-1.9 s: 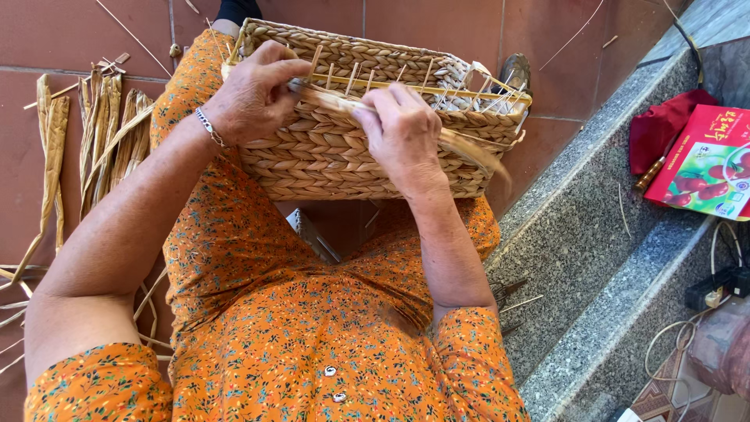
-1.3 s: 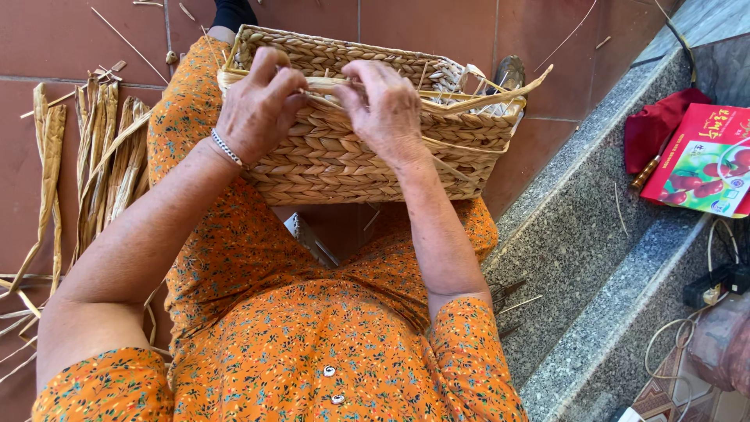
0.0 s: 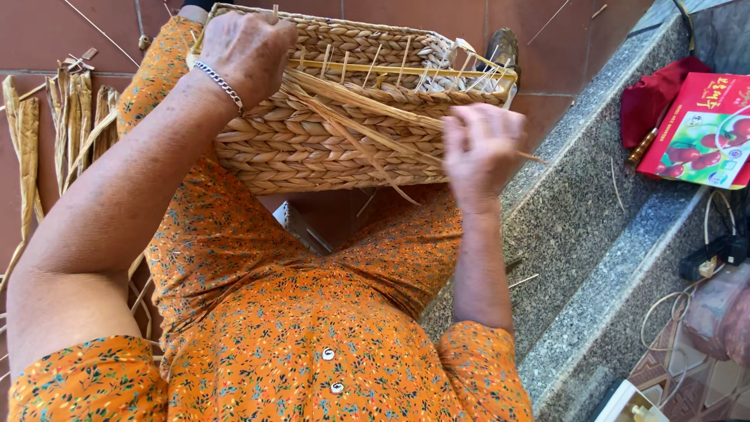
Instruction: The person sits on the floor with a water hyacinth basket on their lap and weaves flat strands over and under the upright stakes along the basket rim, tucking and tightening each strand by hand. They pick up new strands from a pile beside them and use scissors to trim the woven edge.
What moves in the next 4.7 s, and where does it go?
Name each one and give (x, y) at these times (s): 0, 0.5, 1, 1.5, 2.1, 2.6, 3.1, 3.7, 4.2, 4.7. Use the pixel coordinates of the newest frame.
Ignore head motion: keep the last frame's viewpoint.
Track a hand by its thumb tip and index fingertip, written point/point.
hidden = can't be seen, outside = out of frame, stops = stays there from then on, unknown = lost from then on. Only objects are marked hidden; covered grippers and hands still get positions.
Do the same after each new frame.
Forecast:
bunch of flat weaving strands: (369, 105) (340, 97) (321, 83) (332, 86) (328, 75) (321, 81) (316, 88) (351, 103) (351, 103) (348, 79)
left hand: (281, 50)/(281, 45) (284, 52)/(297, 47) (295, 62)/(292, 50) (288, 72)/(289, 48) (307, 75)/(306, 60) (295, 86)/(296, 78) (285, 100)/(287, 94) (294, 59)/(289, 34) (283, 71)/(296, 55) (317, 81)/(321, 71)
right hand: (445, 123)/(456, 113) (337, 122)/(338, 97) (329, 82)/(328, 73) (305, 93)/(307, 87) (339, 83)/(333, 27) (322, 86)/(331, 76) (307, 69)/(327, 66) (387, 111)/(401, 115) (374, 129)/(386, 113) (366, 81)/(375, 72)

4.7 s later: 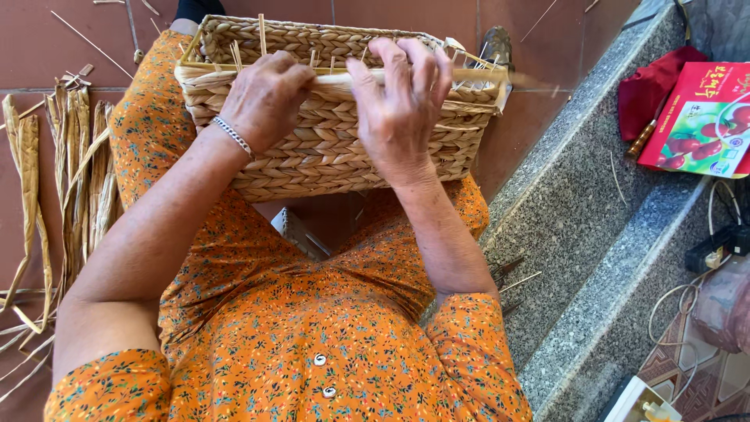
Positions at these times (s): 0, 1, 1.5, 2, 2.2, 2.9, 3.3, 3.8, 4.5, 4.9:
bunch of flat weaving strands: (337, 84) (336, 78) (321, 93) (337, 105) (344, 115) (353, 109) (348, 98) (353, 96) (352, 104) (374, 107)
left hand: (308, 87)/(311, 77) (308, 92)/(313, 78) (291, 96)/(294, 92) (303, 71)/(299, 67) (304, 67)/(303, 46) (314, 60)/(319, 65) (306, 93)/(330, 68) (329, 86)/(334, 54) (317, 68)/(320, 53) (325, 73)/(320, 50)
right hand: (354, 86)/(362, 76) (333, 89)/(330, 72) (320, 83)/(341, 67) (353, 109)/(370, 117) (367, 128)/(387, 137) (361, 134)/(373, 113) (357, 108)/(364, 97) (361, 80)/(367, 77) (352, 90)/(374, 100) (405, 104)/(429, 123)

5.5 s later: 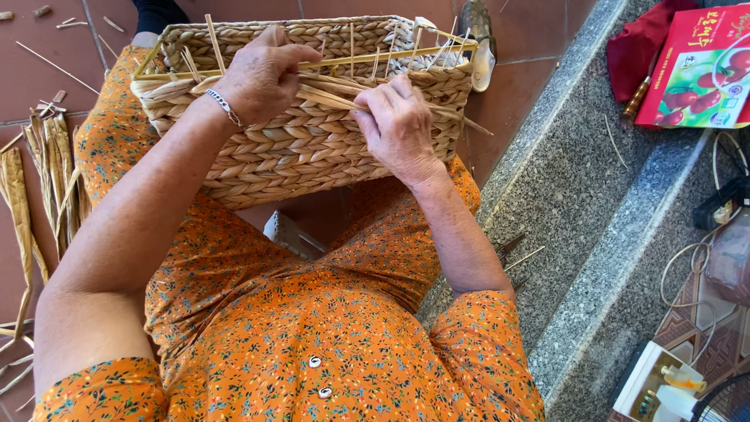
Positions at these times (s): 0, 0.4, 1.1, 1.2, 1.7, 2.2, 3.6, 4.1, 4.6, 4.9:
bunch of flat weaving strands: (340, 94) (332, 77) (323, 84) (327, 88) (369, 101) (383, 110) (335, 130) (331, 125) (334, 119) (343, 115)
left hand: (293, 70)/(316, 58) (325, 107)/(317, 74) (302, 95)/(297, 93) (300, 83)/(294, 78) (314, 75)/(313, 66) (298, 87)/(301, 77) (313, 51)/(307, 64) (305, 107)/(327, 102) (305, 84)/(289, 94) (288, 86)/(289, 82)
right hand: (352, 110)/(361, 104) (340, 58)/(350, 56) (321, 70)/(352, 66) (329, 75)/(358, 78) (412, 110)/(428, 117) (426, 142)/(434, 131) (324, 125)/(324, 109) (316, 123)/(318, 101) stops

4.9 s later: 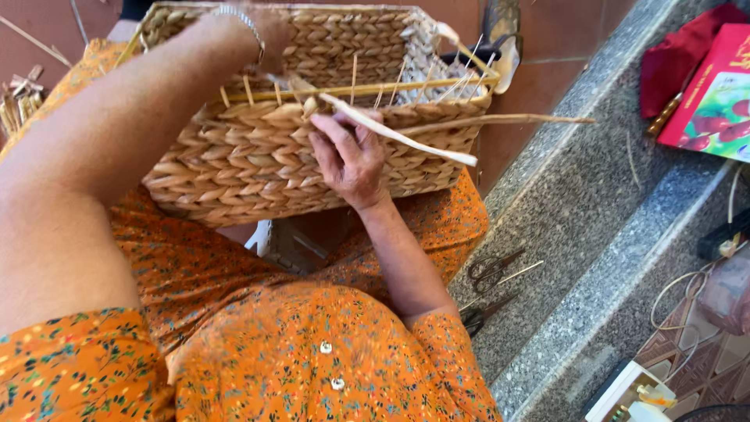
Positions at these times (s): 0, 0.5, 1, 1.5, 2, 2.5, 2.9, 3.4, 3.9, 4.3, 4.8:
woven water hyacinth basket: (314, 120) (307, 120) (299, 117) (308, 112) (307, 114) (308, 115) (298, 116) (309, 107) (311, 113) (298, 107) (282, 94)
bunch of flat weaving strands: (346, 127) (348, 130) (346, 128) (347, 122) (350, 124) (344, 118) (348, 114) (361, 117) (364, 127) (378, 126) (401, 113)
left hand: (290, 80)/(292, 74) (291, 85)/(292, 78) (293, 83)/(270, 79) (340, 76)/(337, 71) (377, 56)/(364, 70) (386, 28)/(381, 57) (273, 39)/(272, 18) (151, 102)/(115, 63) (145, 75)/(131, 76) (126, 65)/(116, 64) (152, 138)/(86, 92)
right hand: (312, 135)/(317, 118) (309, 129)/(313, 118) (309, 122)/(308, 109) (323, 122)/(325, 124) (365, 130)/(368, 130) (363, 83)/(359, 61) (362, 52)/(350, 49) (317, 49)/(297, 34) (376, 124)/(387, 131) (426, 157)/(433, 165) (503, 97)/(536, 87)

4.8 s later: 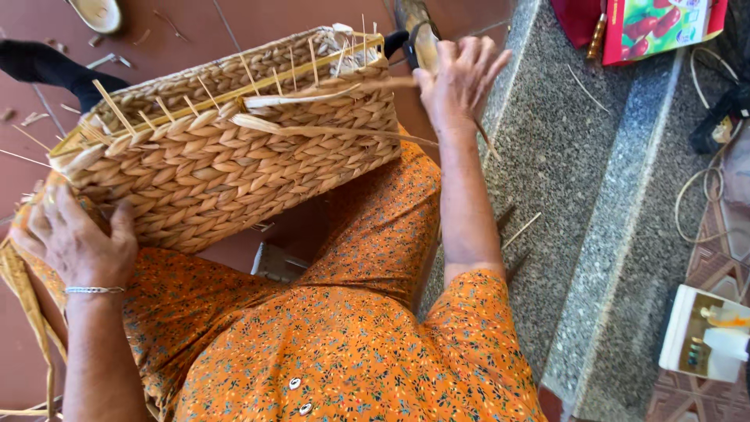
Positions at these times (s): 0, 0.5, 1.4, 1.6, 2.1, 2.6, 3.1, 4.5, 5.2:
woven water hyacinth basket: (234, 141) (253, 140) (255, 130) (267, 125) (281, 124) (255, 135) (210, 143) stops
bunch of flat weaving strands: (322, 111) (285, 139) stops
single long water hyacinth strand: hidden hidden hidden hidden (66, 321) outside (235, 256) (309, 229) (303, 215)
left hand: (125, 209)/(60, 187) (141, 167)/(112, 165) outside (28, 252)/outside (95, 295)/(85, 298) outside (227, 284)/(223, 247) (311, 204)/(319, 204) (324, 195)/(325, 203)
right hand: (419, 70)/(442, 49) (371, 87)/(390, 61) (386, 111)/(390, 104) (395, 114)/(403, 103) (402, 112)/(411, 100) (393, 120)/(413, 92) (302, 159)/(286, 139) (349, 190)/(341, 164) (337, 175)/(321, 170)

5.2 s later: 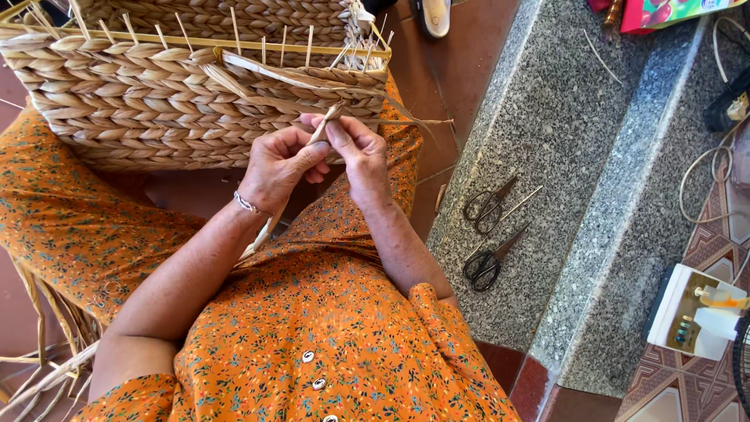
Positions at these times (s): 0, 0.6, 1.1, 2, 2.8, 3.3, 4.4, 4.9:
bunch of flat weaving strands: (281, 88) (281, 88) (278, 90) (279, 92) (296, 83) (284, 84) (296, 87) (291, 81)
single long water hyacinth strand: (299, 164) (361, 158) (361, 141) (360, 107) (381, 65) (396, 89) (376, 107) (385, 101)
left hand: (321, 145)/(322, 155) (316, 206)/(310, 214) (217, 112)/(230, 91) (231, 94)/(235, 84) (251, 78)/(255, 58) (250, 79)/(245, 68) (262, 59)/(273, 49) (278, 104)/(272, 74)
right hand: (335, 122)/(319, 118) (464, 57)/(456, 67) unknown

